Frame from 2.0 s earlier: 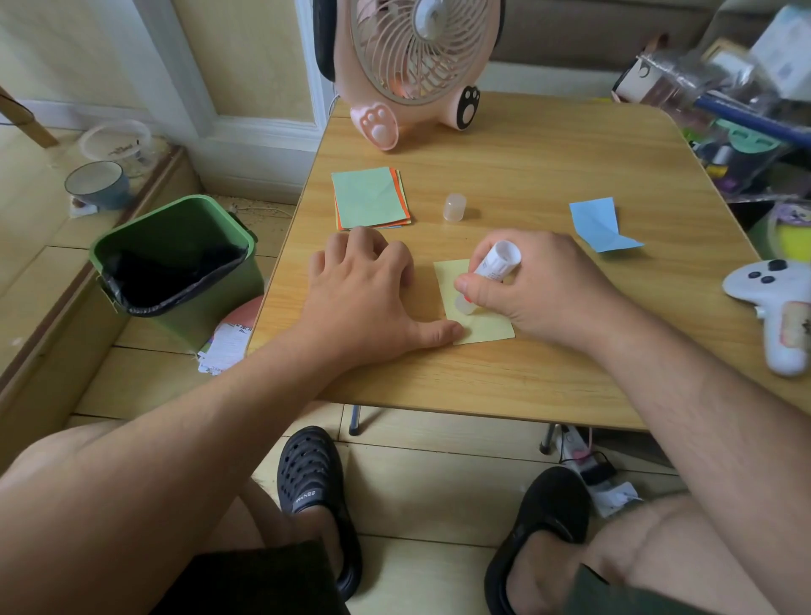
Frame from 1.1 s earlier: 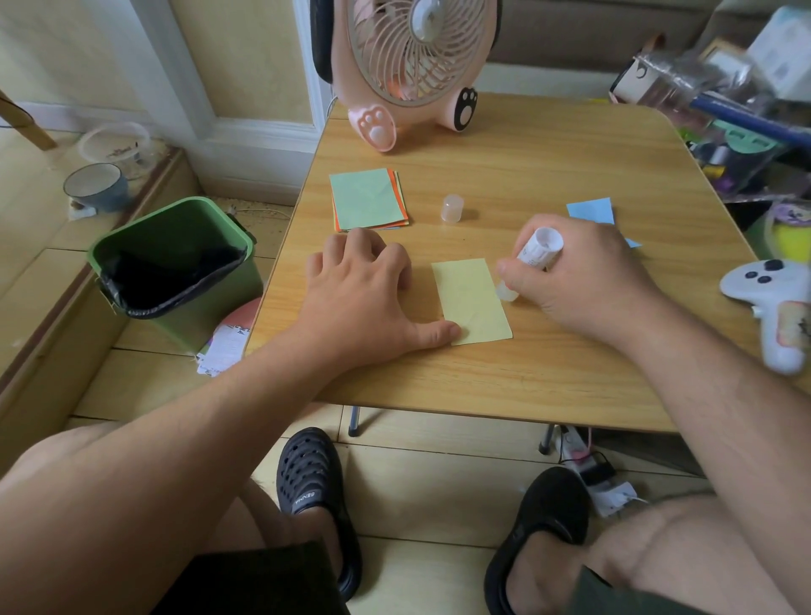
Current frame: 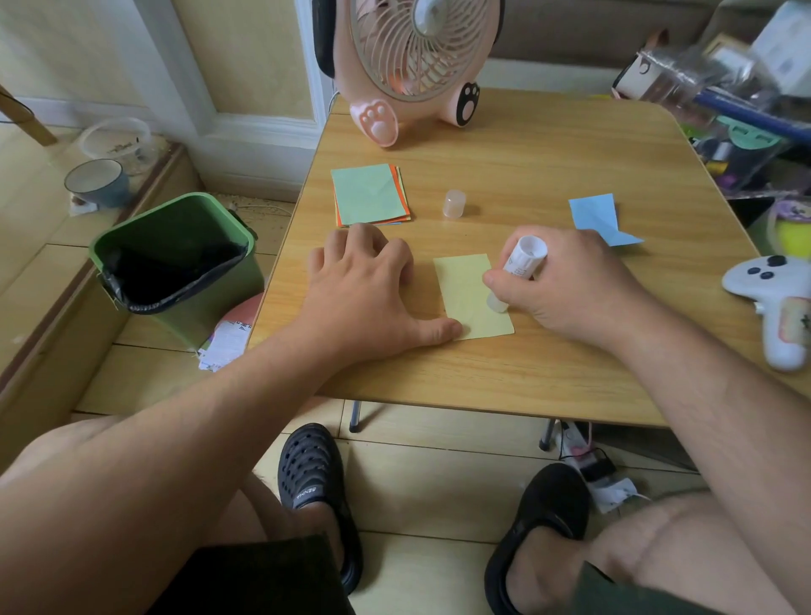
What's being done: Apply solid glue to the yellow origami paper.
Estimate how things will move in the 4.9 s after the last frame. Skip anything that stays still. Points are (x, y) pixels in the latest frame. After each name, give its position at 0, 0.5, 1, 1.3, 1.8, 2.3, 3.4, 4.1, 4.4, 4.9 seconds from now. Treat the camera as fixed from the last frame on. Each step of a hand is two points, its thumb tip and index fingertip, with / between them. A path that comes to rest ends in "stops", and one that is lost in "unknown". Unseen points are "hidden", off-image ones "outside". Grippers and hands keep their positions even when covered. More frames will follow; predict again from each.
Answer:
white glue stick: (516, 270) (530, 252) (472, 281) (494, 278) (523, 276) (534, 258) (514, 282) (527, 269) (481, 289) (507, 286)
right hand: (489, 276)/(511, 280) (500, 246)/(522, 258) (444, 290)/(467, 289) (464, 285)/(486, 288) (495, 282)/(517, 285) (503, 264)/(524, 266) (485, 288)/(505, 290) (494, 269)/(520, 276) (450, 296)/(472, 296) (475, 292)/(499, 293)

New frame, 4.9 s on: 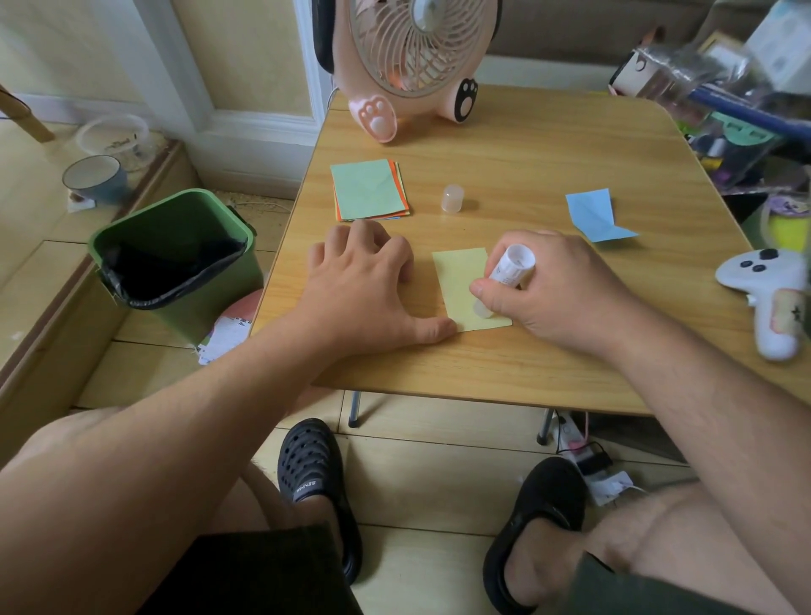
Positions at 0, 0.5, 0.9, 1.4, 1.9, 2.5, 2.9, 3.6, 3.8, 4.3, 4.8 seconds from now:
white glue stick: (504, 278) (526, 275) (500, 272) (490, 283) (528, 277) (493, 284) (488, 286) (532, 276) (544, 259) (482, 292) (530, 286)
left hand: (456, 324)/(403, 278) (456, 325)/(405, 278) (450, 324)/(404, 278) (444, 313)/(402, 280) (454, 322)/(404, 280) (435, 309)/(401, 278) (438, 308)/(400, 281) (455, 321)/(402, 280) (448, 318)/(401, 281) (424, 295)/(401, 279) (423, 295)/(402, 279)
right hand: (474, 284)/(496, 285) (498, 279)/(521, 285) (469, 274)/(495, 281) (458, 291)/(482, 289) (498, 284)/(520, 285) (462, 287)/(487, 290) (456, 294)/(478, 292) (505, 276)/(528, 284) (513, 255)/(534, 268) (452, 298)/(469, 294) (499, 291)/(522, 295)

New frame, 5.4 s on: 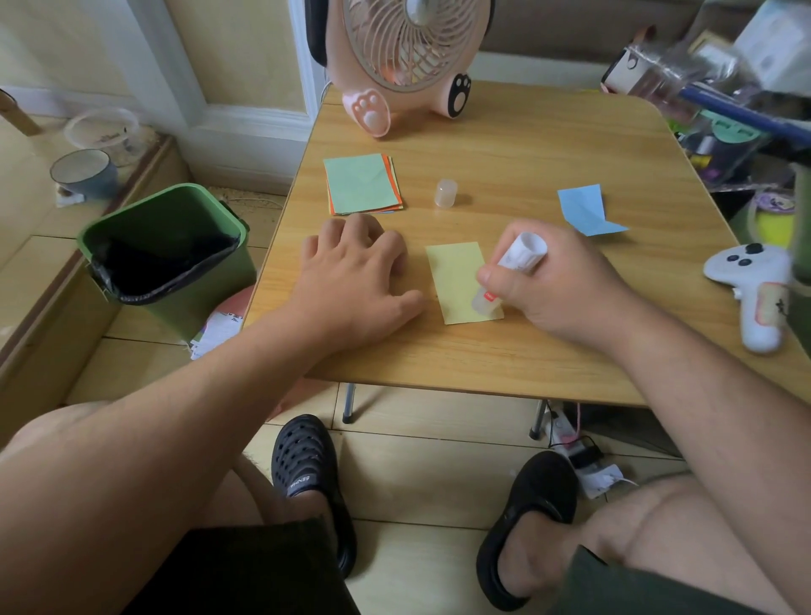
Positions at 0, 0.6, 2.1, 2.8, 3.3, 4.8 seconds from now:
white glue stick: (509, 270) (457, 273) (435, 208) (449, 252) (468, 281) (529, 277)
left hand: (417, 290)/(396, 271) (412, 286)/(394, 264) (366, 260)/(374, 254) (372, 267)/(379, 248) stops
right hand: (481, 270)/(502, 278) (432, 287)/(454, 285) (413, 210)/(441, 217) (428, 261)/(453, 262) (443, 288)/(466, 291) (497, 288)/(519, 289)

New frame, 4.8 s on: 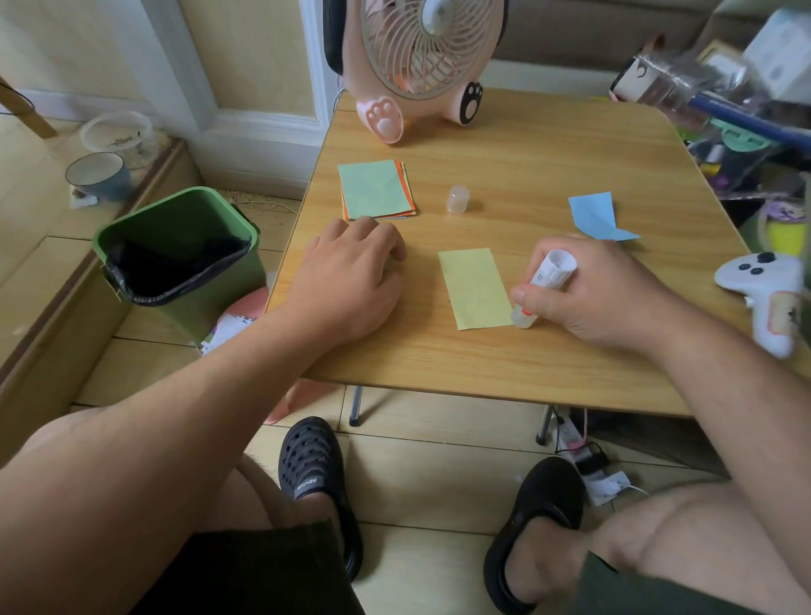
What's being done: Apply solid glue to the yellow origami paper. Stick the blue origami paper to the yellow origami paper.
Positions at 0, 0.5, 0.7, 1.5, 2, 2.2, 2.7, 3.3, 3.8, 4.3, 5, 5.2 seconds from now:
white glue stick: (544, 284) (536, 283) (537, 286) (510, 154) (505, 165) (504, 169) stops
blue origami paper: (597, 217) (597, 217) (597, 217) (597, 217) (597, 217) (597, 217) (594, 218) (593, 230) (507, 251) (491, 269) stops
left hand: (387, 271)/(393, 257) (388, 263)/(396, 252) (389, 260)/(403, 249) (480, 195)/(510, 168) (469, 187)/(452, 171) (475, 186)/(467, 170) (466, 197)/(467, 167) (466, 213)/(499, 192) (474, 282)/(466, 261) (468, 292)/(476, 282) stops
right hand: (510, 294)/(532, 296) (505, 293)/(525, 293) (508, 296)/(525, 295) (502, 188)/(519, 157) (489, 191)/(498, 181) (485, 196)/(494, 182) (591, 227)/(606, 221) (580, 252)/(596, 225) (488, 285)/(519, 258) (502, 286)/(505, 276) (497, 298)/(500, 279) (498, 297)/(501, 283)

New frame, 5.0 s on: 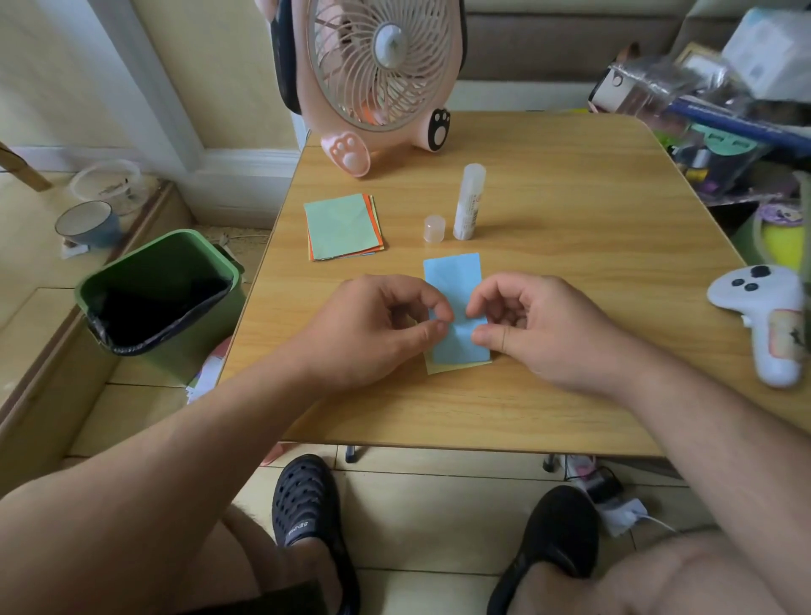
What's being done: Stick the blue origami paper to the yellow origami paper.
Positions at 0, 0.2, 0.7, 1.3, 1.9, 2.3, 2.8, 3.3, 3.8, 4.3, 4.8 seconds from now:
blue origami paper: (456, 308) (456, 310) (453, 314) (453, 316) (452, 316) (449, 323) (448, 321) (448, 321) (448, 325) (448, 328) (449, 332)
left hand: (443, 326)/(443, 325) (438, 327)/(440, 327) (437, 330)/(439, 329) (444, 348)/(443, 328) (443, 354)/(446, 329) (451, 356)/(448, 326) (447, 347)/(445, 311) (438, 332)/(434, 297) (431, 317)/(422, 289) (429, 296)/(423, 261) (419, 287)/(421, 264)
right hand: (469, 335)/(468, 317) (470, 334)/(469, 321) (466, 346)/(466, 324) (462, 352)/(467, 327) (460, 357)/(465, 328) (451, 356)/(461, 323) (452, 353)/(463, 322) (445, 335)/(454, 309) (437, 315)/(436, 271) (431, 295)/(430, 265) (428, 283)/(427, 260)

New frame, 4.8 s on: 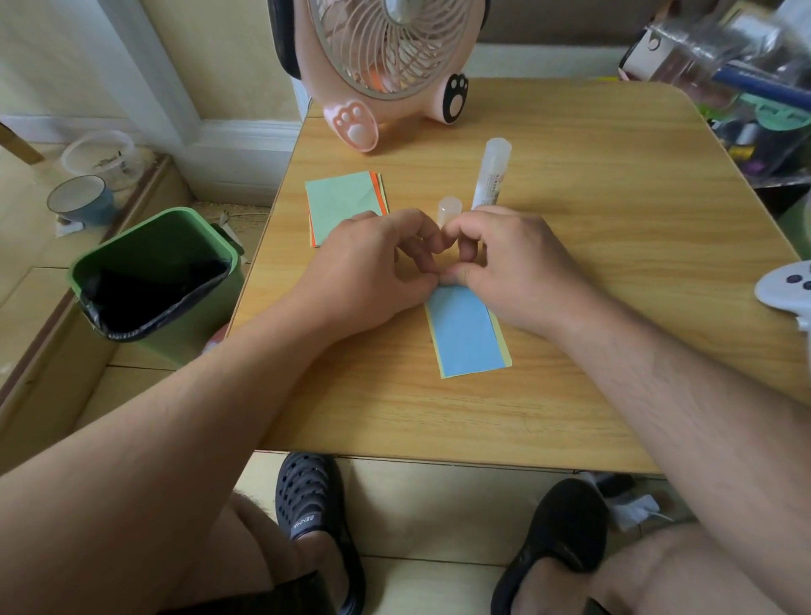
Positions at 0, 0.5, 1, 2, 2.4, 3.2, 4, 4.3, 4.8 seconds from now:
yellow origami paper: (499, 337) (499, 337) (499, 337) (499, 337) (499, 337) (499, 337) (505, 348) (520, 342) (448, 183)
blue origami paper: (464, 328) (465, 329) (462, 320) (465, 325) (465, 325) (465, 325) (469, 324) (478, 316) (411, 211)
left hand: (432, 279)/(435, 253) (445, 280)/(436, 258) (461, 374)/(459, 264) (401, 272)/(420, 272) (397, 272)/(423, 269) (454, 279)/(436, 277) (449, 255)/(463, 221) (500, 259)/(460, 221) (427, 256)/(429, 228)
right hand: (442, 274)/(441, 248) (450, 277)/(443, 249) (478, 374)/(446, 259) (514, 262)/(482, 273) (514, 258)/(473, 254) (463, 274)/(442, 269) (455, 271)/(463, 275) (473, 271)/(475, 264) (429, 224)/(444, 181)

